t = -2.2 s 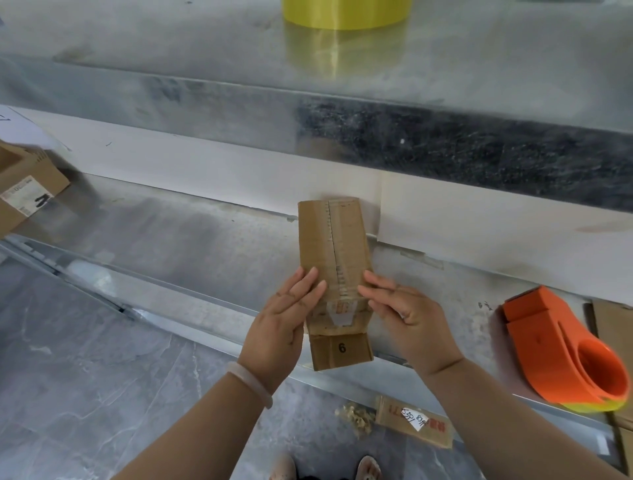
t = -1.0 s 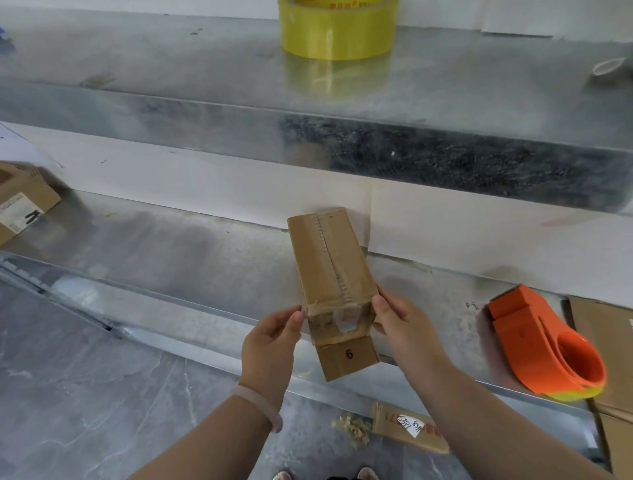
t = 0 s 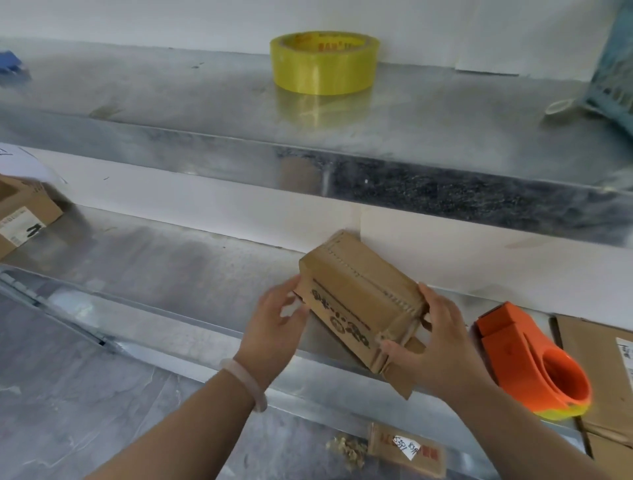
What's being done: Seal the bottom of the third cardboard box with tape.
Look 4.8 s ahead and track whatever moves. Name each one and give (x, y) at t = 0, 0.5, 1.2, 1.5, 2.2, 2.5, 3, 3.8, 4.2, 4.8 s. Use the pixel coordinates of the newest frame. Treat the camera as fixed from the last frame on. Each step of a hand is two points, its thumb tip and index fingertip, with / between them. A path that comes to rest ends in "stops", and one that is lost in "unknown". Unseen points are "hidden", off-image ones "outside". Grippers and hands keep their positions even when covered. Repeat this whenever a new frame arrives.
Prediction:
small brown cardboard box marked 6: (362, 305) (364, 322) (363, 338) (342, 354) (317, 301) (318, 301) (327, 296) stops
orange tape dispenser: (533, 362) (533, 362) (533, 362) (533, 362) (533, 362) (533, 362) (529, 358) (509, 333) (480, 318) (474, 325)
left hand: (306, 302)/(306, 274) (307, 297)/(308, 274) (337, 341)/(333, 293) (328, 378)/(310, 308) (297, 308)/(289, 277) (309, 304)/(305, 274) (407, 330)/(412, 304) (472, 382)/(459, 314) (486, 390)/(455, 289) (421, 310)/(435, 330)
right hand: (378, 342)/(418, 281) (408, 350)/(422, 288) (407, 326)/(435, 313) (369, 340)/(376, 302) (330, 310)/(345, 272) (393, 330)/(412, 290) (520, 371)/(535, 386) (523, 345)/(490, 336) (531, 346)/(460, 321) (543, 368)/(465, 353)

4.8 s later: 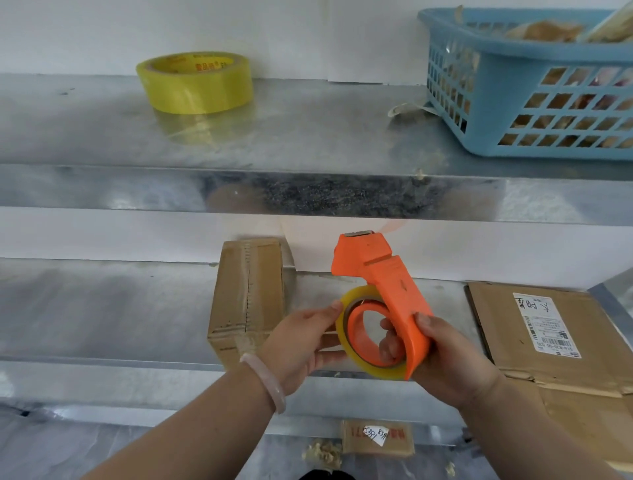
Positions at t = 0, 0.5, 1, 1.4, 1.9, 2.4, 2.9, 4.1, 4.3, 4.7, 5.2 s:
orange tape dispenser: (382, 307) (379, 333) (378, 335) (379, 347) (377, 338) (394, 340) (416, 340) (420, 331) (418, 331) (420, 330) (435, 326)
left hand: (340, 302)/(356, 318) (345, 323)/(351, 328) (348, 322)/(356, 333) (319, 293)/(321, 304) (311, 285)/(313, 298) (322, 284)/(324, 295) (302, 264)/(305, 275) (297, 254)/(286, 264) (287, 252)/(280, 259) (287, 252)/(283, 256) (276, 245)/(273, 250)
right hand: (422, 332)/(376, 333) (428, 364)/(381, 348) (413, 365)/(370, 346) (412, 371)/(384, 357) (399, 354)/(390, 276) (427, 359)/(402, 302) (447, 366)/(421, 305) (430, 349)/(421, 294) (430, 349)/(423, 289) (445, 349)/(429, 308) (449, 335)/(448, 307)

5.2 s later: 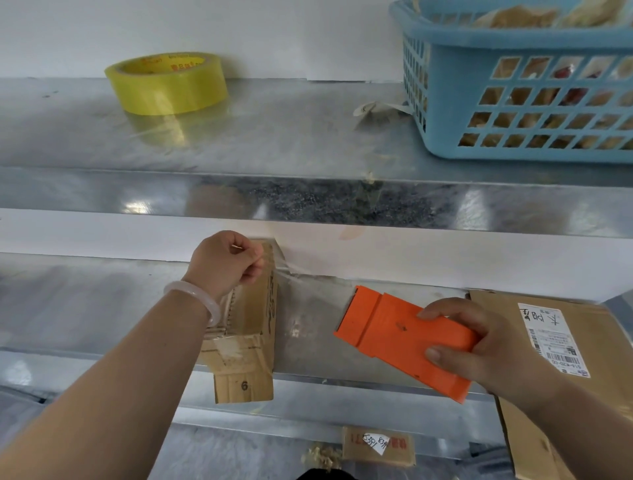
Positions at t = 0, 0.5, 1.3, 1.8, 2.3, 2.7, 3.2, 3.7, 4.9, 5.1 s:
orange tape dispenser: (408, 339) (394, 330) (376, 334) (375, 334) (371, 336) (398, 306) (403, 323) (412, 322) stops
strip of clear tape: (305, 278) (295, 278) hidden hidden hidden (364, 304) (319, 285) (283, 283) (219, 302) (220, 301)
left hand: (259, 248)/(255, 253) (286, 258)/(281, 262) (365, 340)/(365, 340) (361, 339)/(360, 342) (368, 328)/(361, 337) (366, 285)/(360, 286) (302, 254)/(298, 251) (266, 259)/(263, 254) (176, 284)/(170, 284) (174, 282)/(169, 280)
right hand: (425, 349)/(425, 318) (394, 341)/(401, 305) (369, 341)/(378, 323) (366, 337)/(375, 322) (363, 330)/(375, 320) (396, 308)/(407, 292) (407, 353)/(411, 313) (289, 306)/(277, 277) (261, 318)/(250, 315) (264, 313)/(248, 304)

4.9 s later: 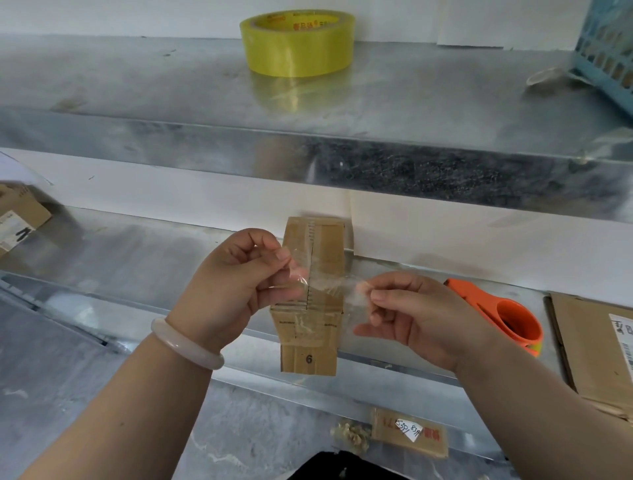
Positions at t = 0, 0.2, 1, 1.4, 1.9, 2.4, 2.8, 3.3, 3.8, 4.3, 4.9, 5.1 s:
strip of clear tape: (326, 277) (329, 276) (328, 289) (324, 290) (331, 281) (331, 277) (331, 272) (326, 263) (322, 266) (326, 272) stops
left hand: (287, 255)/(282, 254) (286, 253)/(281, 250) (281, 271)/(279, 276) (282, 273)/(278, 276) (285, 271)/(281, 275) (286, 266)/(282, 268) (283, 260)/(280, 261) (288, 245)/(282, 246) (296, 242)/(292, 243) (284, 242)/(280, 242) (274, 234)/(275, 235) (276, 234)/(275, 237)
right hand: (368, 299)/(353, 294) (371, 294)/(355, 283) (350, 314)/(345, 284) (358, 308)/(347, 281) (363, 295)/(363, 262) (358, 291)/(366, 257) (371, 283)/(362, 257) (366, 272)/(347, 256) (361, 265)/(332, 259) (365, 281)/(358, 274) (372, 294)/(360, 282) (367, 294)/(355, 284)

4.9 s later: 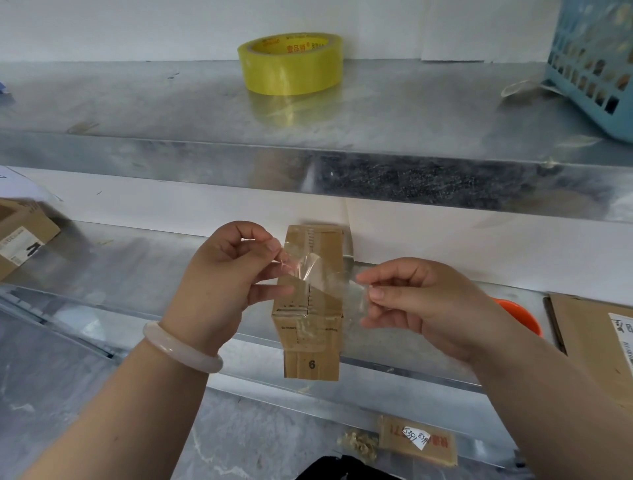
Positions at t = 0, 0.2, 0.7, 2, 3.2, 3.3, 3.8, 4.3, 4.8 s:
strip of clear tape: (324, 278) (323, 278) (321, 270) (308, 314) (307, 314) (307, 314) (310, 318) (312, 318) (315, 321)
left hand: (273, 241)/(273, 242) (275, 241)/(274, 244) (286, 246)/(283, 247) (270, 301)/(268, 309) (272, 304)/(268, 280) (298, 319)/(304, 288) (303, 318)/(307, 306) (298, 318)/(303, 303) (286, 316)/(302, 299)
right hand: (368, 296)/(357, 285) (364, 297)/(352, 287) (347, 299)/(342, 287) (345, 307)/(343, 310) (356, 301)/(350, 280) (330, 322)/(328, 292) (332, 325)/(339, 294) (340, 316)/(338, 298) (344, 316)/(341, 309)

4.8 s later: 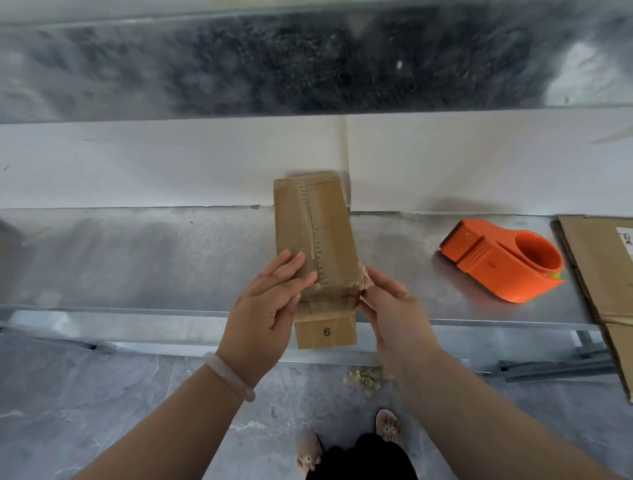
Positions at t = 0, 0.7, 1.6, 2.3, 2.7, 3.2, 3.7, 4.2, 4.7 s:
small brown cardboard box marked 6: (318, 255) (313, 254) (308, 251) (310, 252) (308, 256) (307, 256) (308, 258) (311, 262) (346, 266)
strip of clear tape: (330, 289) (316, 287) (320, 285) (318, 285) (314, 286) (307, 287) (310, 285) (317, 290) (375, 287)
left hand: (296, 289)/(310, 265) (275, 290)/(271, 251) (310, 278)/(314, 264) (299, 283)/(293, 242) (296, 286)/(276, 241) (300, 286)/(296, 274) (275, 290)/(283, 264) (301, 328)/(276, 269) (309, 314)/(330, 277)
right hand: (360, 276)/(354, 269) (361, 267)/(347, 256) (343, 280)/(333, 258) (355, 269)/(344, 245) (350, 272)/(352, 240) (323, 281)/(326, 273) (349, 283)/(346, 264) (346, 302)/(361, 258) (351, 295)/(414, 238)

